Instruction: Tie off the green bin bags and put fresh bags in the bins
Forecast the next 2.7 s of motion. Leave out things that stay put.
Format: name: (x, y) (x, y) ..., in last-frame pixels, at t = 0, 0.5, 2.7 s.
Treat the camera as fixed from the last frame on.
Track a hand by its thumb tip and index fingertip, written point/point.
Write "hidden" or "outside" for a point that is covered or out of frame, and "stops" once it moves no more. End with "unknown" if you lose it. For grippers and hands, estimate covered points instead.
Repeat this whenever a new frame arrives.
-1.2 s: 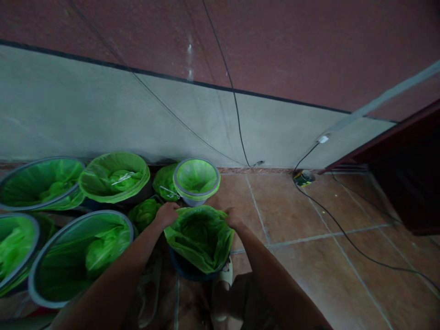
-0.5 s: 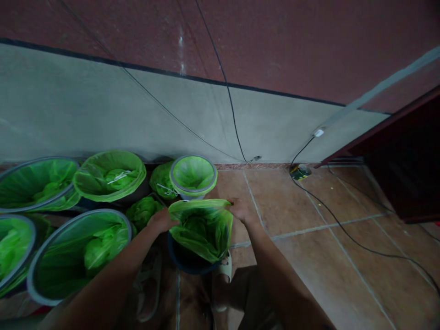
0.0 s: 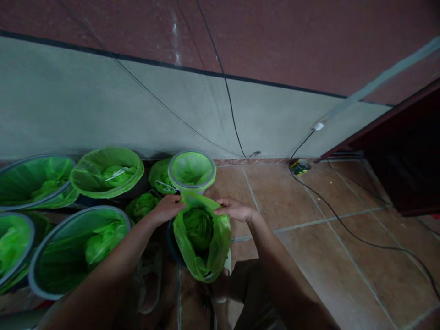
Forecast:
green drawstring bin bag with rubbish: (201, 236) (201, 236) (201, 224)
left hand: (184, 205)/(184, 211) (185, 219)/(178, 212) (163, 207)/(162, 209)
right hand: (213, 215)/(211, 216) (218, 222)/(220, 224) (246, 219)/(241, 222)

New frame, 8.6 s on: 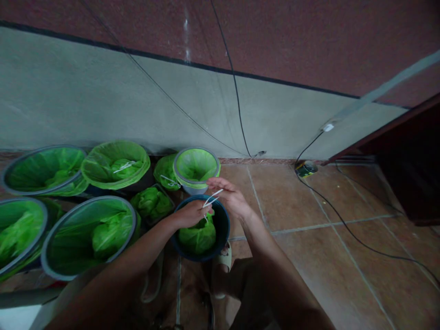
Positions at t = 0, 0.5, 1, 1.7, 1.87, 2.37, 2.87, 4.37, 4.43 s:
green drawstring bin bag with rubbish: (197, 235) (195, 232) (196, 229) (196, 232) (196, 231) stops
left hand: (212, 207)/(213, 217) (208, 197)/(206, 210) (205, 191)/(206, 205) (204, 211)/(208, 211) (201, 205)/(208, 203) (204, 202)/(198, 207) unknown
right hand: (211, 196)/(207, 185) (206, 214)/(201, 207) (207, 203)/(211, 202) (203, 212)/(198, 208) (202, 211)/(199, 205) (205, 202)/(202, 206) (215, 201)/(215, 205) (210, 211)/(208, 212) (212, 207)/(207, 208)

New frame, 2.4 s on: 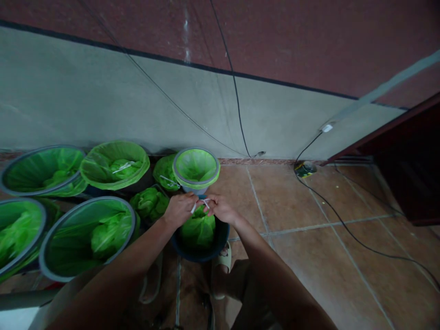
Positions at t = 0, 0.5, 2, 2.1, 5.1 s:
green drawstring bin bag with rubbish: (197, 228) (198, 226) (197, 229) (197, 229) (155, 155)
right hand: (204, 202)/(201, 207) (214, 202)/(215, 206) (210, 211)/(208, 212) (211, 208)/(207, 209) unknown

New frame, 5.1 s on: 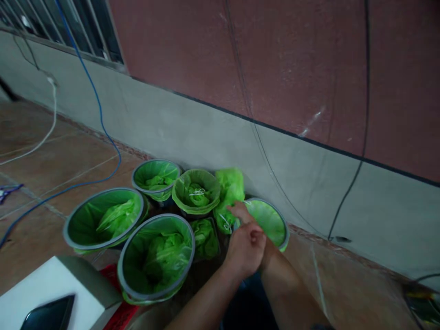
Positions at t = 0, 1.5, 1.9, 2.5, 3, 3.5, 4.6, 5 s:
empty green bin bag: hidden hidden (247, 219) (314, 286) (307, 274) (323, 300) (298, 247) (298, 232)
left hand: (262, 235)/(264, 233) (256, 233)/(257, 223) (246, 230)/(244, 206) (238, 229)/(244, 224) (304, 292)/(305, 281) (319, 325)/(316, 300) (251, 227)/(251, 225) (242, 226)/(240, 219)

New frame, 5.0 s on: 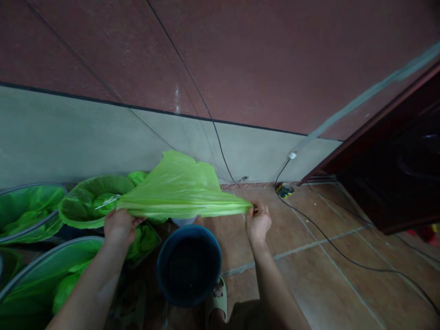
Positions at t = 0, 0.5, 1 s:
empty green bin bag: (182, 190) (190, 191) (200, 206)
left hand: (135, 209)/(132, 204) (133, 206)/(133, 202) (158, 214)/(165, 213)
right hand: (253, 208)/(250, 204) (243, 228)/(235, 230) (227, 246)/(217, 247)

